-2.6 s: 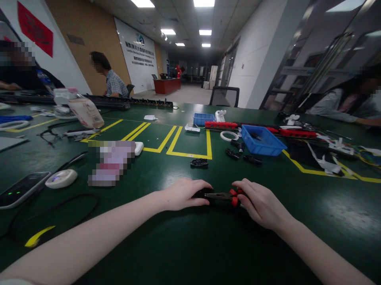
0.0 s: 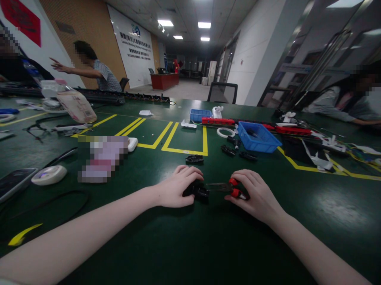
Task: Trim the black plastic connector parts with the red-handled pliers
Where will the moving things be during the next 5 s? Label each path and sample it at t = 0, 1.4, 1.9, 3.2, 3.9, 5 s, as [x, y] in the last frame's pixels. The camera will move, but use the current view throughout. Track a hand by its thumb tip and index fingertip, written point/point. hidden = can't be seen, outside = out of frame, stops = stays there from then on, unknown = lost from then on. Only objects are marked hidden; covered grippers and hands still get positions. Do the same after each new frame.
red-handled pliers: [231, 188] [217, 187] [218, 186] [217, 188] stops
left hand: [194, 197]/[205, 183] [201, 210]/[201, 184] [200, 208]/[203, 180] [203, 212]/[199, 186] stops
right hand: [228, 196]/[230, 180] [219, 182]/[217, 183] [220, 182]/[218, 183] [219, 182]/[218, 186] [219, 182]/[216, 184] [217, 182]/[217, 188]

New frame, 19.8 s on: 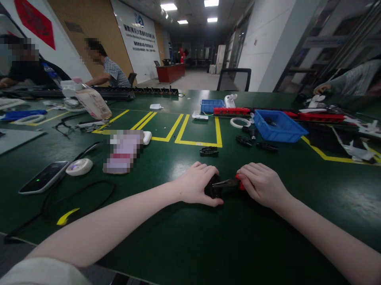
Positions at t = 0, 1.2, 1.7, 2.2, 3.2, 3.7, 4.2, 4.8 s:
red-handled pliers: [238, 181] [236, 182] [238, 181] [237, 182] [243, 179] [245, 170] [236, 173] [240, 172]
left hand: [223, 205]/[217, 179] [223, 204]/[217, 180] [223, 204]/[217, 180] [223, 204]/[217, 180] [223, 208]/[218, 178] [223, 213]/[218, 181] [211, 205]/[216, 179] [213, 198]/[215, 185]
right hand: [239, 176]/[238, 179] [238, 176]/[236, 180] [241, 175]/[238, 177] [240, 176]/[237, 179] [246, 174]/[241, 173] [246, 169]/[246, 164] [240, 177]/[241, 173] [240, 180]/[242, 159]

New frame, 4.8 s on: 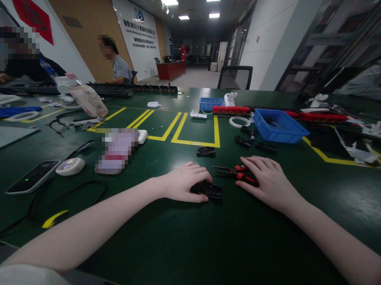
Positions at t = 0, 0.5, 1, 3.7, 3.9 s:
red-handled pliers: [238, 173] [243, 172] [242, 171] [241, 182] [241, 180]
left hand: [208, 201]/[210, 187] [209, 195]/[202, 185] [208, 201]/[201, 185] [180, 192]/[181, 167] [212, 207]/[212, 174]
right hand: [238, 182]/[240, 160] [243, 180]/[247, 164] [244, 179]/[250, 163] [243, 190]/[244, 168] [242, 190]/[245, 168]

